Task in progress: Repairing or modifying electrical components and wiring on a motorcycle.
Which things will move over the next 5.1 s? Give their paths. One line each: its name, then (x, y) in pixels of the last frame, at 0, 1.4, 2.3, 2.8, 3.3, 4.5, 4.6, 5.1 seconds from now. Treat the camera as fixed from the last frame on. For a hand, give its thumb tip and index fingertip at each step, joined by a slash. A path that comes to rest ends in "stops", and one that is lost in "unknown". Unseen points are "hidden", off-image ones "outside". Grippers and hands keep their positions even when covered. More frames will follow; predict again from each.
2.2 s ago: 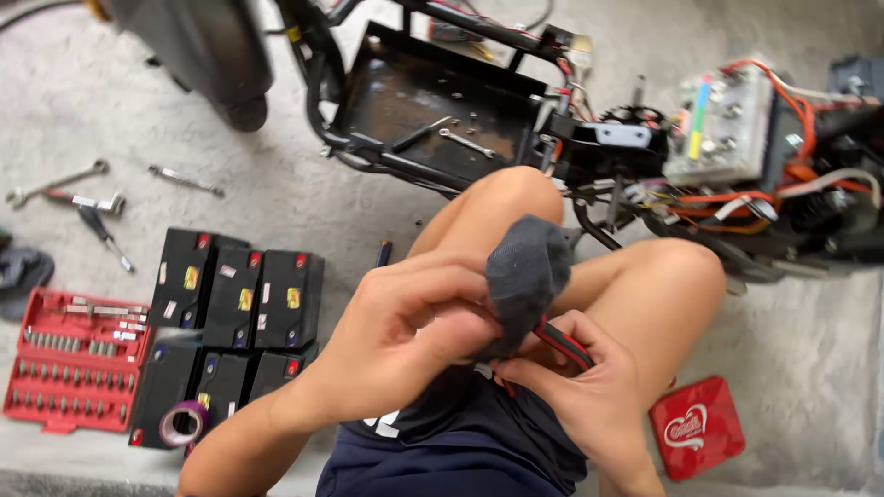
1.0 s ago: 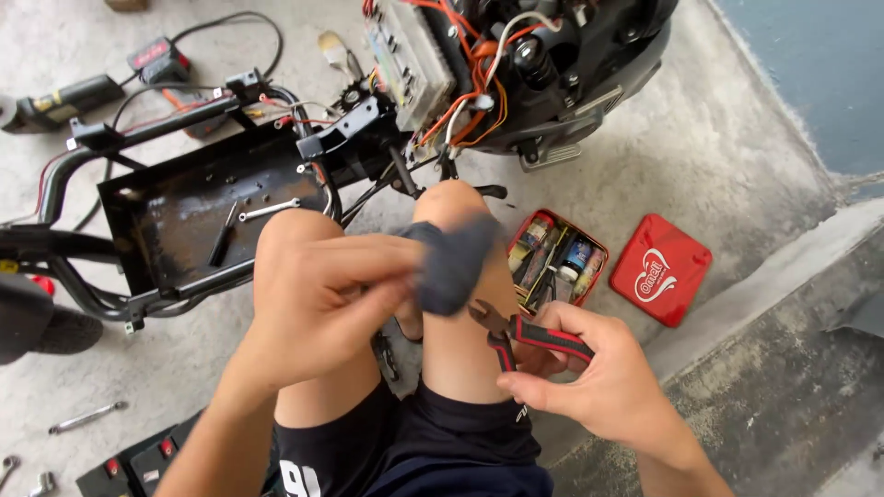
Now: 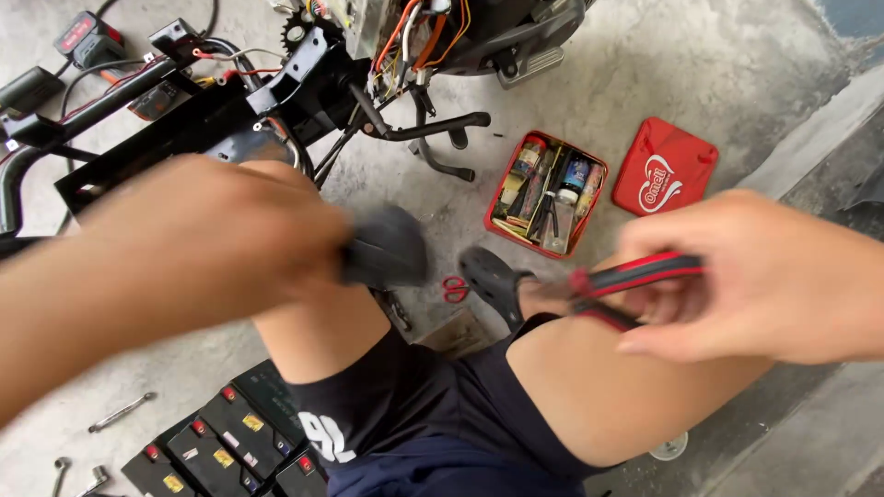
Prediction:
dark grey cloth: (384, 248) (522, 215) hidden hidden hidden (445, 273) stops
red and black cutting pliers: (608, 290) (672, 260) (488, 156) (489, 145) (506, 186) (410, 255) (419, 248) (424, 242)
left hand: (303, 266)/(310, 246) (529, 208)/(508, 188) (501, 148)/(520, 188) (498, 141)/(527, 168) (527, 196)/(525, 225) (414, 255)/(406, 258) (428, 247)/(417, 253) (468, 18)/outside
right hand: (649, 347)/(654, 303) (649, 281)/(665, 255) (628, 168)/(560, 205) (600, 168)/(544, 209) (619, 225)/(558, 247) (570, 255)/(588, 241) (574, 241)/(587, 227) (515, 122)/(518, 104)

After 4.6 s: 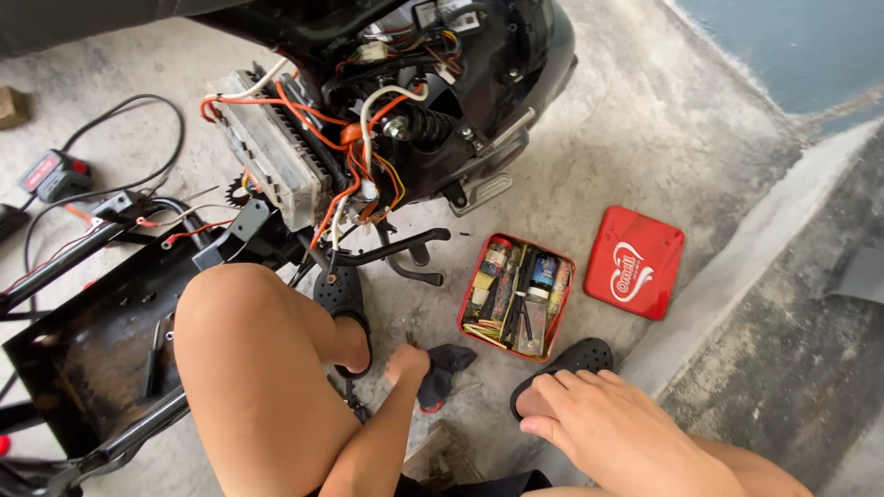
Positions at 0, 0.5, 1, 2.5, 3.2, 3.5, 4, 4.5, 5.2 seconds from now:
thin yellow and orange wires with white connector: (395, 179) (395, 179) (395, 179) (436, 160) (447, 154) (446, 155) (441, 159) (437, 161) (405, 150)
orange sleeved cable with white connector: hidden (386, 180) (370, 164) (337, 217) (351, 227) (370, 133) (348, 153) (353, 143) (359, 130)
left hand: (418, 347)/(408, 351) (406, 209)/(384, 168) (380, 173)/(381, 146) (349, 114)/(355, 144) (358, 142)/(367, 132) (366, 169)/(384, 147) (358, 144)/(363, 122) (376, 150)/(387, 133) (380, 152)/(387, 137)
right hand: (529, 428)/(547, 400) (466, 287)/(470, 265) (392, 188)/(390, 176) (450, 166)/(442, 149) (463, 165)/(454, 144) (462, 169)/(455, 147) (457, 175)/(450, 152) (454, 176)/(449, 152) (417, 157)/(410, 146)

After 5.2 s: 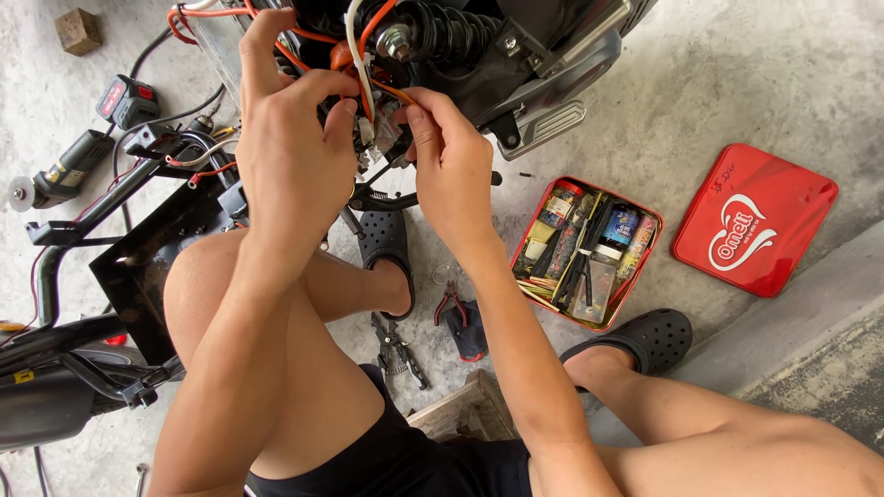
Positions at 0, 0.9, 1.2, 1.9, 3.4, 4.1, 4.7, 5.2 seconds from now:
thin yellow and orange wires with white connector: (401, 95) (410, 76) (403, 76) (382, 77) (393, 77) (385, 81) (381, 69) (356, 80)
orange sleeved cable with white connector: (307, 80) (225, 99) (229, 113) (238, 140) (238, 127) (234, 140) hidden hidden
left hand: (346, 111)/(350, 88) (236, 72)/(256, 52) (304, 106)/(314, 87) (355, 82)/(345, 70) (361, 91)/(366, 82) (371, 100)/(372, 83) (373, 81)/(354, 81) (333, 87)/(319, 87)
right hand: (409, 110)/(402, 93) (425, 89)/(413, 80) (416, 84)/(406, 70) (415, 114)/(400, 81) (396, 82)/(397, 61) (395, 81)/(402, 75) (405, 75)/(407, 68) (411, 72)/(414, 67)

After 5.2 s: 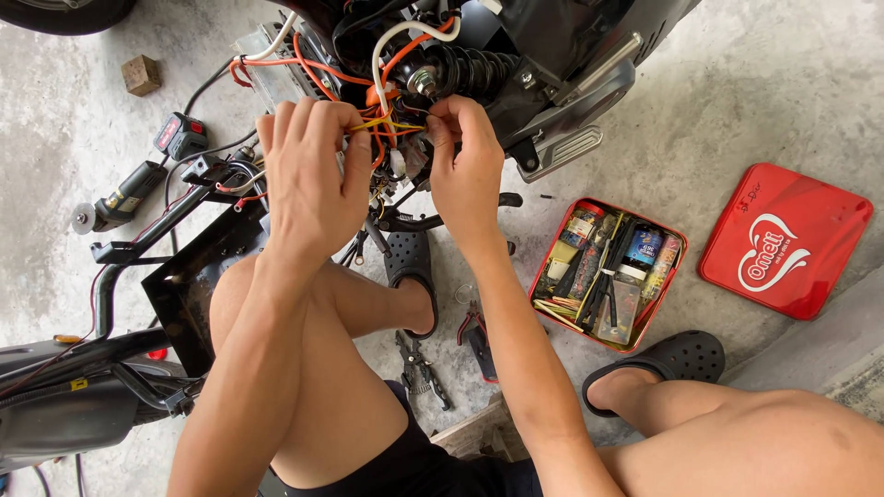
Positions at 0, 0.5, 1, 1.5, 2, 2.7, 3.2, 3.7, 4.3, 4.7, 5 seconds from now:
thin yellow and orange wires with white connector: (387, 126) (402, 107) (400, 110) (400, 108) (405, 123) (417, 115) (401, 119) (402, 229) (421, 120) (408, 130) (415, 130)
orange sleeved cable with white connector: hidden (271, 190) (266, 176) (264, 179) (263, 172) (265, 181) (265, 178) (266, 174) (356, 93) (355, 115) (331, 129)
left hand: (367, 133)/(355, 133) (376, 93)/(362, 124) (394, 102)/(372, 144) (385, 102)/(361, 149) (392, 111)/(366, 155) (382, 127)/(382, 116) (361, 117)/(358, 108) (366, 211)/(364, 197) (378, 86)/(370, 91) (344, 120)/(373, 103) (339, 128)/(345, 111)
right hand: (436, 115)/(439, 112) (427, 123)/(432, 117) (415, 132)/(436, 112) (433, 135)/(447, 104) (418, 125)/(430, 100) (429, 132)/(431, 94) (424, 135)/(427, 114) (439, 132)/(423, 133) (421, 141)/(419, 138) (402, 128)/(392, 118) (404, 135)/(406, 112)

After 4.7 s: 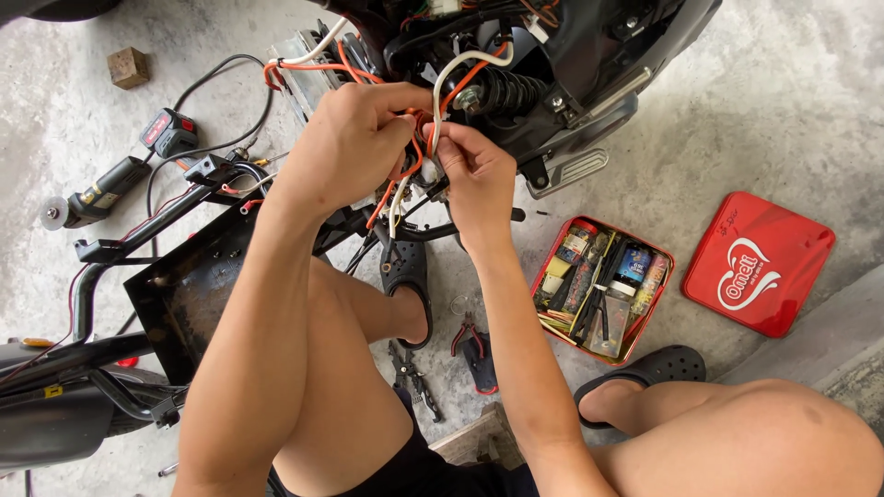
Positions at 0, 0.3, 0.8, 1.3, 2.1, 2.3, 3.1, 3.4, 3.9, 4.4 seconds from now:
thin yellow and orange wires with white connector: (428, 138) (436, 139) (436, 141) (458, 130) (472, 152) (486, 144) (478, 150) stops
orange sleeved cable with white connector: (412, 119) (385, 130) (366, 140) (365, 128) (351, 132) (346, 134) (291, 188) (306, 190) (330, 192) (386, 119)
left hand: (403, 122)/(430, 108) (394, 130)/(400, 114) (349, 123)/(353, 118) (365, 149)/(368, 139) (349, 160)/(352, 149) (351, 138)/(346, 121) (406, 168)/(413, 153) (422, 147)/(423, 135) (436, 138)/(429, 115) (374, 87)/(384, 77)
right hand: (438, 135)/(428, 125) (440, 142)/(444, 120) (438, 152)/(422, 139) (447, 140)/(437, 133) (456, 178)/(460, 168) (483, 176)/(490, 168) outside/(457, 479) outside/(461, 487) outside/(479, 479) outside/(476, 489)

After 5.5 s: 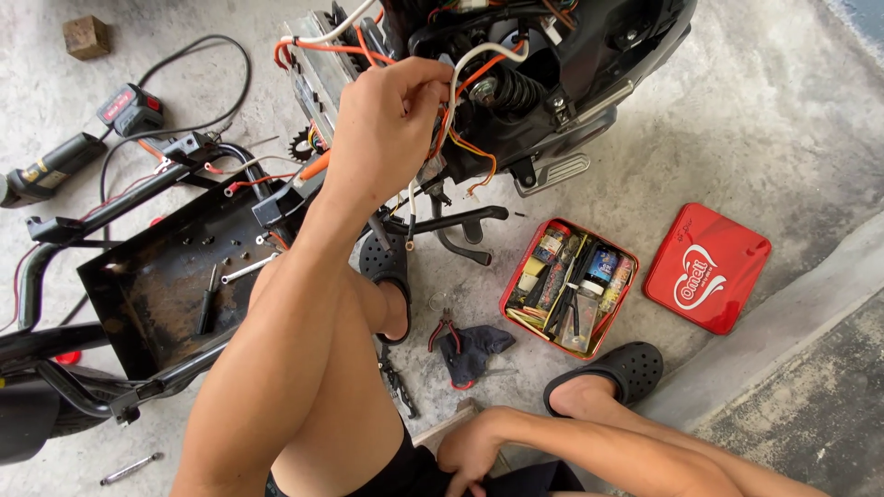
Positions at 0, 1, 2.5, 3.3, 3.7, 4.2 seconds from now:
thin yellow and orange wires with white connector: (486, 156) (473, 154) (505, 190) stops
orange sleeved cable with white connector: (316, 166) (337, 170) (331, 178) (364, 204) stops
left hand: (433, 84)/(447, 76) (440, 84)/(463, 72) (468, 87)/(462, 72) outside/(666, 431) unknown
right hand: outside/(475, 479) (477, 183)/(484, 130) (567, 259)/(573, 239) outside/(670, 380) outside outside

